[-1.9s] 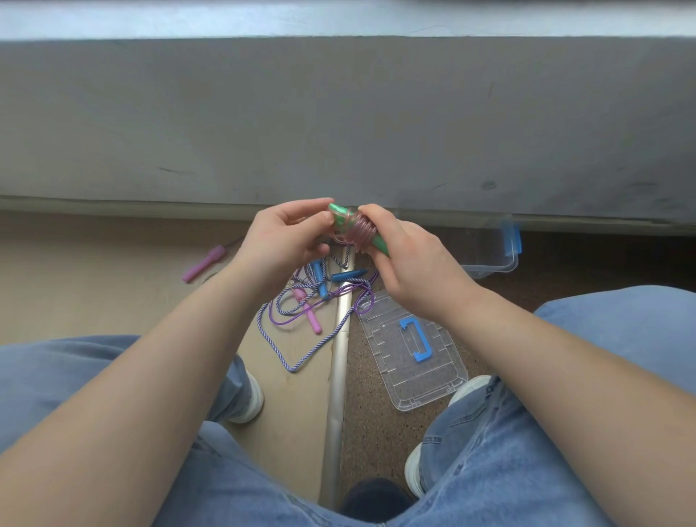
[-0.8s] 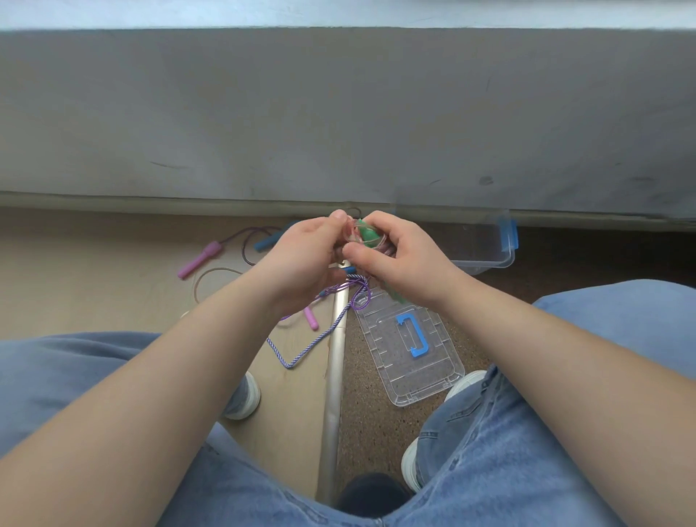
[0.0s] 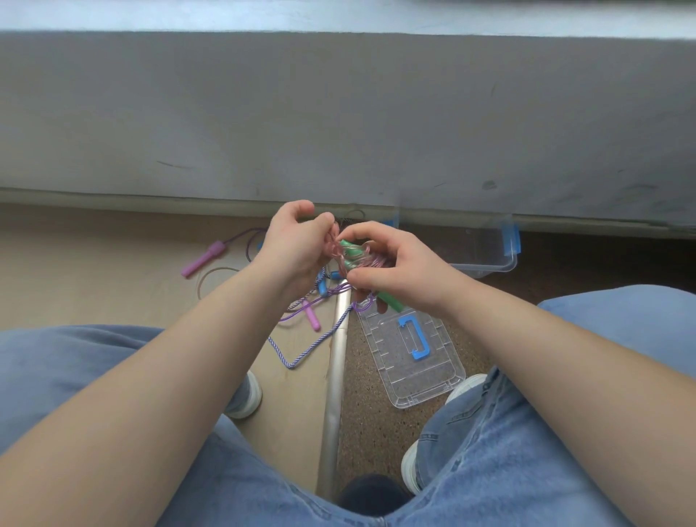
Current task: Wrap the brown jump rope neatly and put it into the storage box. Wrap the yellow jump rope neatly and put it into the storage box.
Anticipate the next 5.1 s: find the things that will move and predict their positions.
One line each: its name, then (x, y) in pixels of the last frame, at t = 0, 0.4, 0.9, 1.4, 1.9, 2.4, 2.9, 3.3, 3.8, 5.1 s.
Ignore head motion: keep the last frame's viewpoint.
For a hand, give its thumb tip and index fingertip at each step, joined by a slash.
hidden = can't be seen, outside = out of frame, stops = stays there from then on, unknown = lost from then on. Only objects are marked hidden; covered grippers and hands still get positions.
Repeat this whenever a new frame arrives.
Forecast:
brown jump rope with green handles: (368, 264) (374, 268) (372, 271) (391, 263) (422, 247) (411, 244) stops
yellow jump rope with blue handles: (222, 271) (222, 271) (222, 271) (222, 271) (222, 271) (222, 271) (291, 228) (277, 232) (279, 234) (309, 190)
left hand: (324, 218)/(310, 201) (345, 227)/(341, 223) (333, 216)/(323, 198) (372, 219)/(367, 205) (385, 236)/(395, 227) (358, 262)/(366, 257) (302, 272)/(305, 267) (303, 294)/(298, 288) (275, 280)/(277, 274) (334, 224)/(340, 204)
right hand: (352, 275)/(339, 242) (366, 283)/(352, 245) (356, 279)/(352, 251) (373, 268)/(378, 247) (421, 232)/(434, 225) (395, 253)/(390, 260) (352, 268)/(345, 261) (345, 278)/(341, 265) (346, 254)/(350, 251) (339, 239)/(340, 231)

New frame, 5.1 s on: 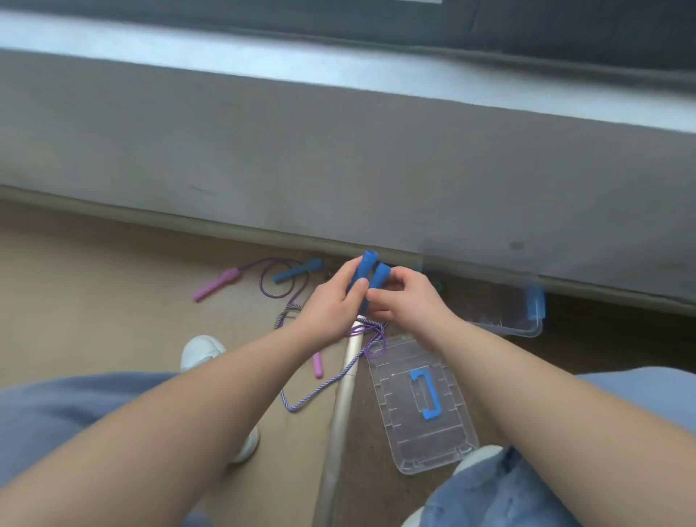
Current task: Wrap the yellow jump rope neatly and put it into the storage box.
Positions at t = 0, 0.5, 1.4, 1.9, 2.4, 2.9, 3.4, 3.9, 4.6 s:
yellow jump rope with blue handles: (370, 274) (421, 261) (418, 322) (408, 321) (400, 323) (401, 298) (411, 319) (389, 313) (403, 308)
left hand: (365, 279)/(372, 257) (410, 257)/(402, 271) (402, 297)/(395, 310) (386, 267)/(389, 298) (371, 247)/(352, 298) (360, 246)/(370, 291) (419, 325)/(392, 327) (378, 299)/(375, 322) (400, 320)/(364, 325)
right hand: (369, 294)/(369, 285) (424, 278)/(422, 265) (426, 328)/(448, 321) (407, 332)/(407, 348) (404, 337)/(395, 354) (408, 319)/(394, 333) (410, 322)/(421, 326) (395, 329)/(398, 329) (407, 315)/(398, 291)

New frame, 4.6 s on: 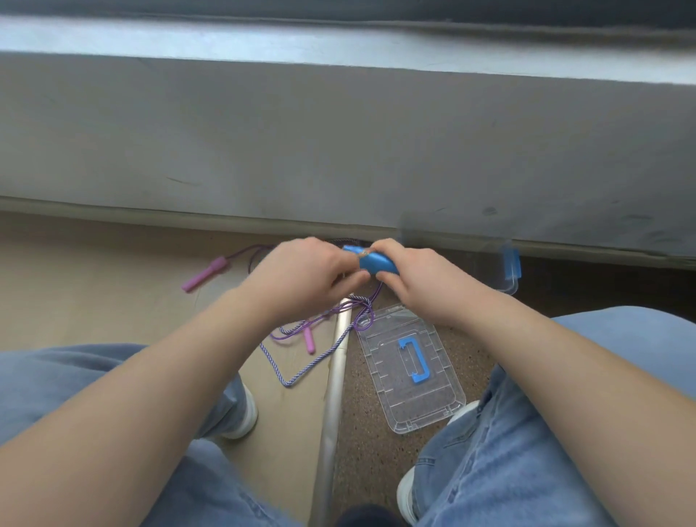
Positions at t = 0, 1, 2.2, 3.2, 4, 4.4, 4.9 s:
yellow jump rope with blue handles: (370, 260) (381, 241) (382, 247) (378, 266) (368, 250) (371, 263) (336, 286)
left hand: (368, 270)/(336, 279) (369, 279)/(340, 299) (365, 268)/(337, 293) (371, 290)/(333, 300) (347, 256)/(346, 290) (357, 274)/(349, 275) (350, 227)/(329, 258)
right hand: (378, 270)/(369, 249) (387, 253)/(381, 230) (387, 256)/(380, 264) (384, 272)/(386, 259) (374, 265)/(361, 229) (379, 273)/(371, 250) (351, 301)/(329, 269)

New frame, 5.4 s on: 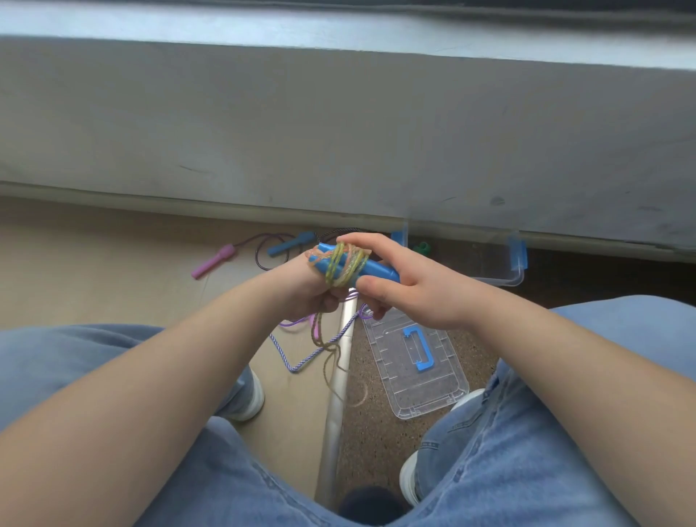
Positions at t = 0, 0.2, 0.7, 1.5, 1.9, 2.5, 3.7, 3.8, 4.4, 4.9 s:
yellow jump rope with blue handles: (348, 265) (349, 265) (378, 228) (351, 276) (365, 253) (360, 280) (359, 283) (359, 284) (371, 232) (371, 245)
left hand: (351, 273)/(354, 271) (356, 273)/(351, 269) (358, 250)/(359, 282) (364, 217)/(347, 261) (361, 274)/(357, 285) (380, 255)/(346, 254) (376, 260)/(349, 257) (376, 250)/(350, 246) (345, 197)/(358, 224) (365, 234)/(370, 221)
right hand: (361, 281)/(341, 241) (365, 281)/(348, 232) (383, 247)/(380, 215) (362, 294)/(356, 211) (372, 273)/(362, 233) (363, 289)/(351, 247) (373, 288)/(354, 262) (373, 291)/(360, 273) (383, 252)/(370, 217) (386, 230)/(375, 226)

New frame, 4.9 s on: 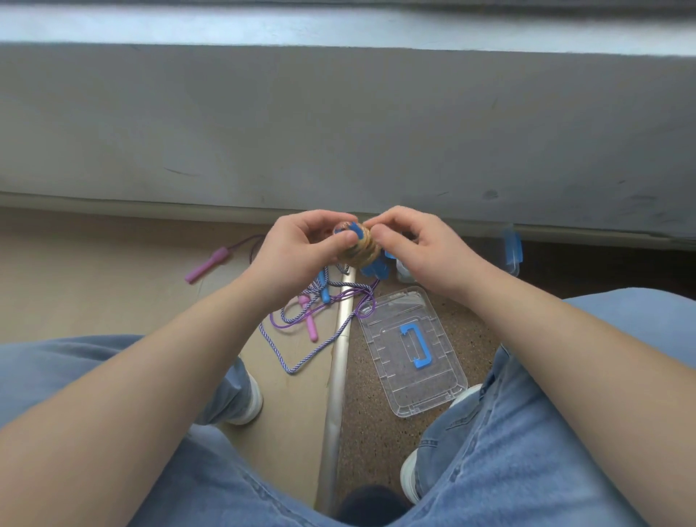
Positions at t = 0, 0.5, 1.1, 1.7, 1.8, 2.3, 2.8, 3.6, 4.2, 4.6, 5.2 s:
yellow jump rope with blue handles: (360, 247) (365, 247) (356, 244) (356, 243) (357, 242) (355, 238) (363, 245) (357, 270) (376, 255) (372, 263) (365, 264)
left hand: (354, 235)/(358, 221) (362, 236)/(345, 201) (374, 239)/(363, 231) (369, 244)/(353, 233) (375, 246)/(357, 235) (372, 247)/(361, 230) (364, 241)/(369, 234) (364, 258)/(368, 248) (349, 227)/(352, 228) (338, 239)/(337, 213) (333, 228)/(315, 206)
right hand: (374, 230)/(364, 227) (374, 239)/(367, 232) (378, 228)/(371, 247) (377, 222)/(374, 218) (380, 220)/(371, 214) (376, 232)/(367, 221) (379, 232)/(379, 229) (379, 260)/(367, 235) (362, 273)/(358, 232) (364, 281)/(352, 246) (358, 288)/(348, 254)

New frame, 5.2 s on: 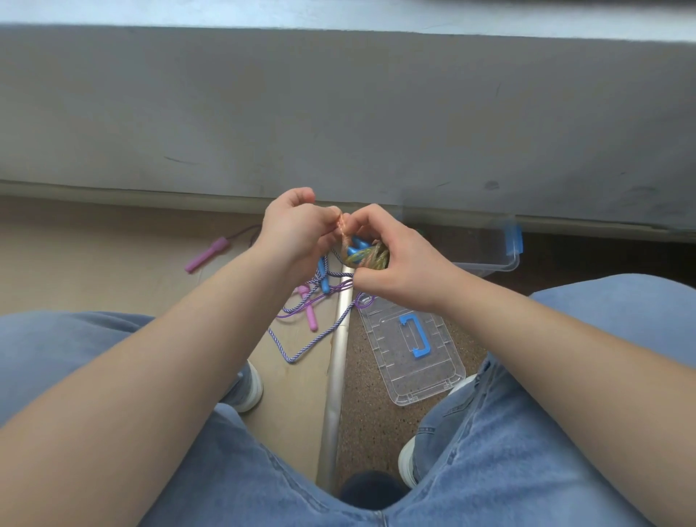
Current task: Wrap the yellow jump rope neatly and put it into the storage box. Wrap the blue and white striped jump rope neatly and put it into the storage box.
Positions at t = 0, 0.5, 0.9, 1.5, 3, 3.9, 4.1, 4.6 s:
yellow jump rope with blue handles: (365, 253) (381, 248) (399, 237) hidden (457, 258) (457, 258) (457, 258) hidden
blue and white striped jump rope: (315, 290) (315, 290) (315, 290) (315, 290) (314, 238) (327, 233) (332, 231) (350, 206)
left hand: (334, 216)/(315, 193) (355, 218)/(351, 200) (362, 220)/(366, 206) (362, 253)/(368, 246) (291, 244)/(284, 225) (296, 226)/(297, 230) (296, 228)/(293, 232) (358, 185)/(372, 211)
right hand: (359, 275)/(348, 242) (365, 261)/(368, 218) (390, 232)/(400, 209) (414, 237)/(410, 238) (330, 267)/(334, 249) (388, 266)/(391, 260) (394, 245)/(394, 247) (373, 224)/(364, 228)

